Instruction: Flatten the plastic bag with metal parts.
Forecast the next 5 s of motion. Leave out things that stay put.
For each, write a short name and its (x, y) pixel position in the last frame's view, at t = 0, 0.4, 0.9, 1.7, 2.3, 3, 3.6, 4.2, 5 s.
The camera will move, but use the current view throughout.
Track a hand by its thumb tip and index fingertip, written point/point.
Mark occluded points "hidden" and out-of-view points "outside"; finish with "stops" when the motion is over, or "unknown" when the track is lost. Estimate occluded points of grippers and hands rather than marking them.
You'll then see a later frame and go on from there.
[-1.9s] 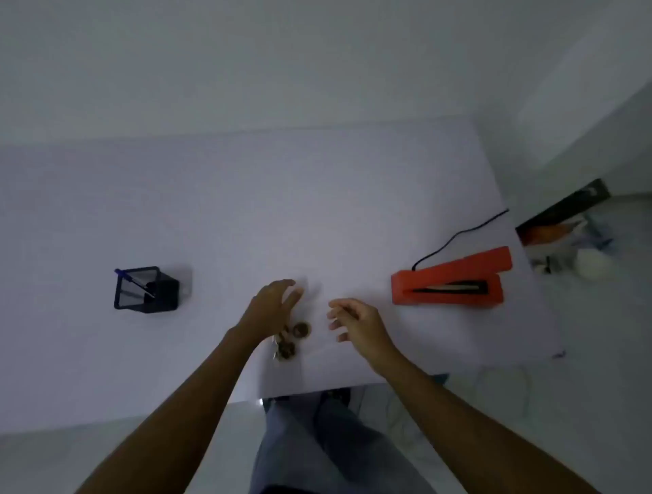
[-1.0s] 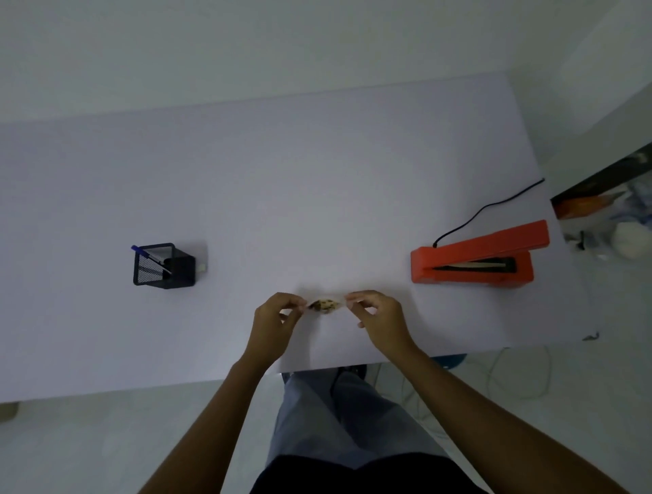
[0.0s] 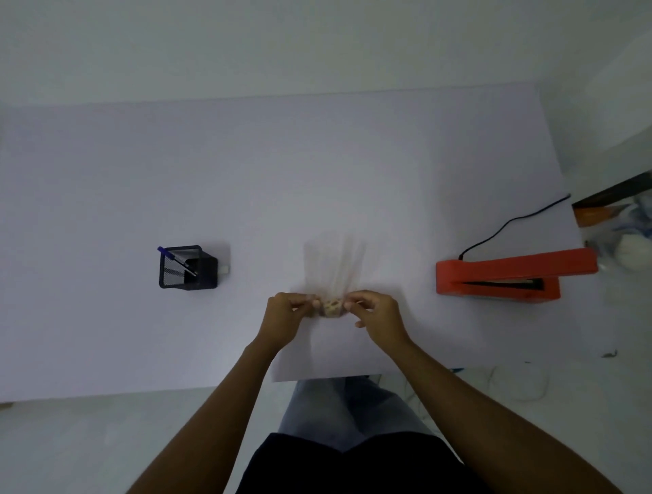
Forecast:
clear plastic bag with brass parts: (332, 285) (322, 279) (321, 287) (323, 288) (328, 278) (323, 286) (328, 271) stops
left hand: (313, 302)/(318, 297) (300, 291)/(303, 290) (304, 288)/(299, 299) (309, 287)/(293, 283) (339, 313)/(329, 293) (351, 322)/(335, 290) (352, 323)/(335, 291) stops
right hand: (349, 305)/(348, 298) (340, 296)/(338, 297) (338, 300)/(338, 305) (337, 299)/(349, 314) (337, 297)/(351, 313) (338, 257)/(328, 269) (349, 219)/(340, 223) (329, 228)/(319, 238) (324, 226)/(313, 238)

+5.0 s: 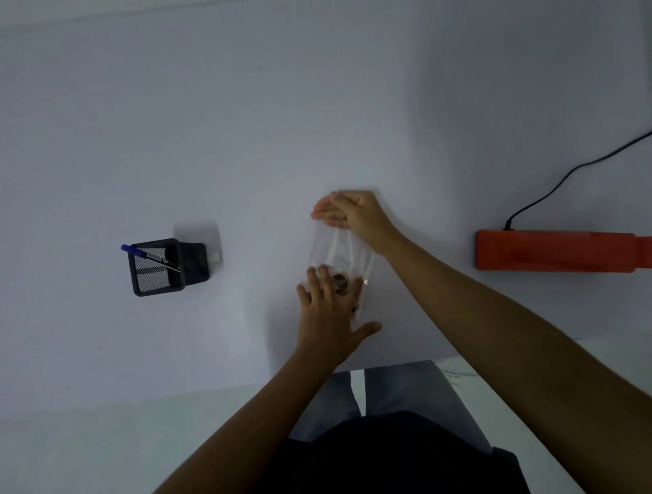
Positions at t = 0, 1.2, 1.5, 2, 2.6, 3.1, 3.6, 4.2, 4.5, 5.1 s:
clear plastic bag with brass parts: (341, 257) (342, 256) (341, 254) (344, 251) (341, 257) (343, 253) (346, 250) (347, 247) (343, 242) (358, 277)
left hand: (381, 321)/(354, 275) (381, 323)/(355, 275) (382, 322)/(357, 270) (382, 322)/(356, 273) (385, 320)/(356, 274) (384, 326)/(357, 273) (384, 325)/(358, 270) (380, 325)/(357, 271) (377, 323)/(358, 271) (358, 282)/(337, 273)
right hand: (334, 194)/(321, 209) (376, 190)/(357, 199) (358, 243)/(341, 254) (377, 176)/(361, 186) (350, 221)/(336, 235) (353, 206)/(339, 222) (349, 192)/(337, 208) (383, 218)/(396, 200) (345, 232)/(361, 217) (369, 253)/(374, 251)

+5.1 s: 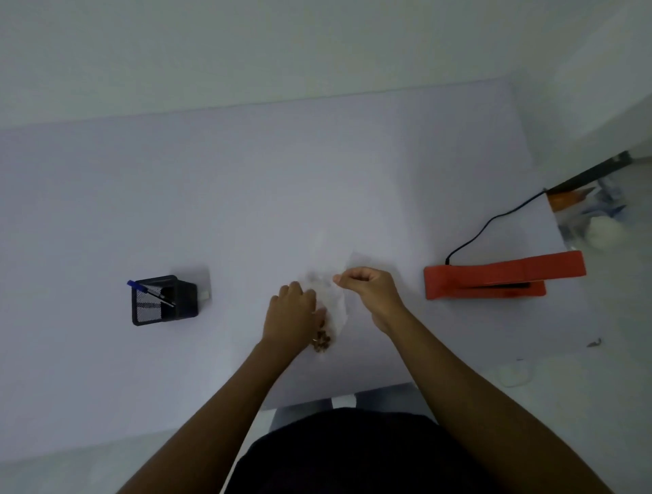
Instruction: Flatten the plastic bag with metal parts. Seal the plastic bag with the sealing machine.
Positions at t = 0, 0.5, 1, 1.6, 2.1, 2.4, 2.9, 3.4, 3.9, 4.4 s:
clear plastic bag with brass parts: (327, 304) (412, 297) (491, 332) (491, 323) (484, 322) stops
left hand: (327, 308)/(310, 303) (401, 282)/(404, 299) (473, 315)/(477, 327) (483, 297)/(485, 302) (478, 292)/(476, 288) (472, 287)/(473, 288) (474, 295)/(482, 293) (469, 295)/(478, 292) (467, 295)/(475, 292) (463, 292)/(467, 291)
right hand: (334, 282)/(339, 281) (424, 299)/(422, 299) (512, 327)/(504, 331) (519, 303)/(510, 308) (510, 297)/(503, 303) (510, 296)/(503, 303) stops

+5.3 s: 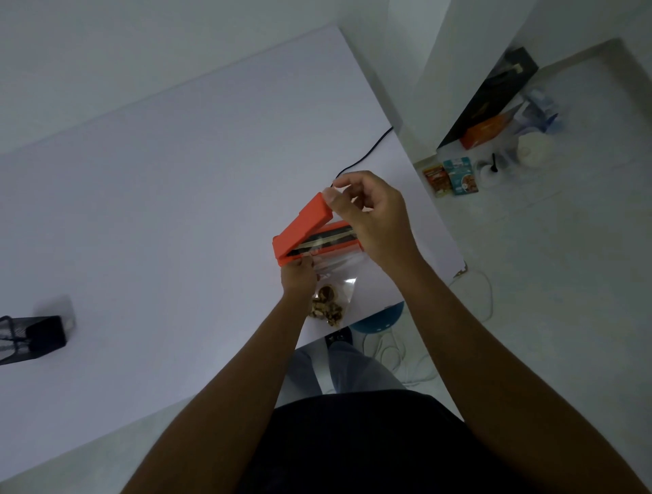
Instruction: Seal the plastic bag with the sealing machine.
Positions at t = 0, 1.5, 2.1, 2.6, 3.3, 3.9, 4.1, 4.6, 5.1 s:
right hand: (331, 192)/(337, 187) (382, 219)/(383, 228) (382, 219)/(381, 227) (382, 220)/(381, 228) (383, 220)/(381, 228) (351, 207)/(343, 196) (334, 225)/(307, 196) (366, 245)/(366, 217) (366, 245)/(365, 216)

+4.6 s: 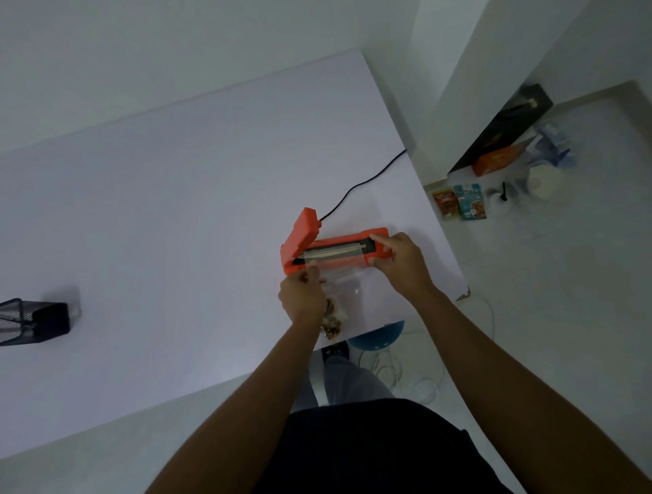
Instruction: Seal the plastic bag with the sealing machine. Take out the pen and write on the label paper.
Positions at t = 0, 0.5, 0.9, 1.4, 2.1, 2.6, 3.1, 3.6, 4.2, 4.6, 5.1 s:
clear plastic bag with brass parts: (339, 296) (342, 297) (342, 297) (346, 280) (225, 303) (168, 294) (178, 280) (143, 284) stops
left hand: (309, 267)/(317, 274) (312, 262)/(309, 258) (324, 263)/(323, 256) (307, 263)/(313, 265) (148, 288)/(162, 292) (158, 311)/(162, 310) (161, 301)/(159, 302) (46, 292)/(51, 290) outside outside outside
right hand: (371, 261)/(373, 233) (371, 260)/(373, 232) (370, 261)/(373, 232) (376, 261)/(369, 247) (243, 304)/(239, 303) (189, 292)/(182, 297) (202, 291)/(204, 286) (121, 275)/(125, 273) (14, 317)/(16, 326) outside/(4, 313) (7, 290)/outside

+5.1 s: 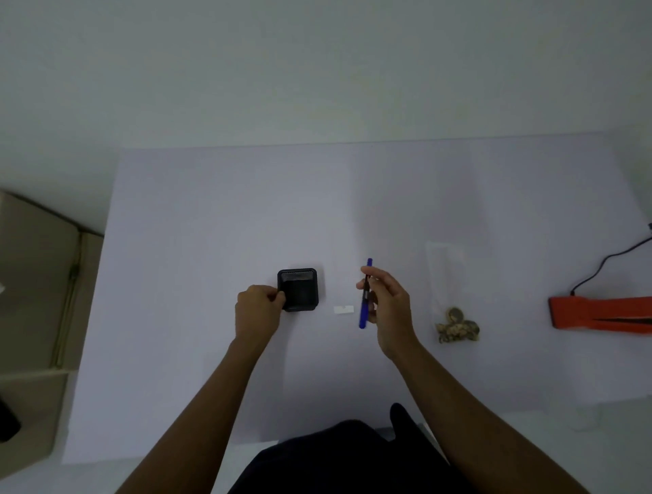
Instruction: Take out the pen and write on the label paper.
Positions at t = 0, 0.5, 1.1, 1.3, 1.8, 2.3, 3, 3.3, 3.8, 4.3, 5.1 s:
blue marker pen: (366, 293) (370, 300) (404, 291) (403, 286) (377, 324) (387, 312) (370, 315) (359, 322) (357, 329) (380, 319) (371, 326)
small blue pen cap: (369, 263) (334, 310) (331, 319) (321, 322) (303, 328) hidden hidden hidden hidden (306, 328) (306, 328)
left hand: (278, 295)/(281, 307) (340, 314)/(340, 305) (331, 309)/(323, 335) (311, 328)/(308, 344) (306, 328)/(301, 331) (334, 332)/(329, 319) (335, 320)/(337, 312) (335, 318)/(339, 315) (336, 320)/(335, 326) (350, 327)/(347, 334) (345, 325)/(341, 330)
right hand: (373, 283)/(363, 271) (359, 279)/(349, 306) (387, 284)/(391, 293) (391, 275)/(388, 292) (364, 311)/(358, 333) (376, 296)/(366, 318) (360, 310)/(357, 297) (353, 320)/(349, 304) (362, 320)/(353, 310) (370, 299)/(357, 309) (357, 313)/(359, 335)

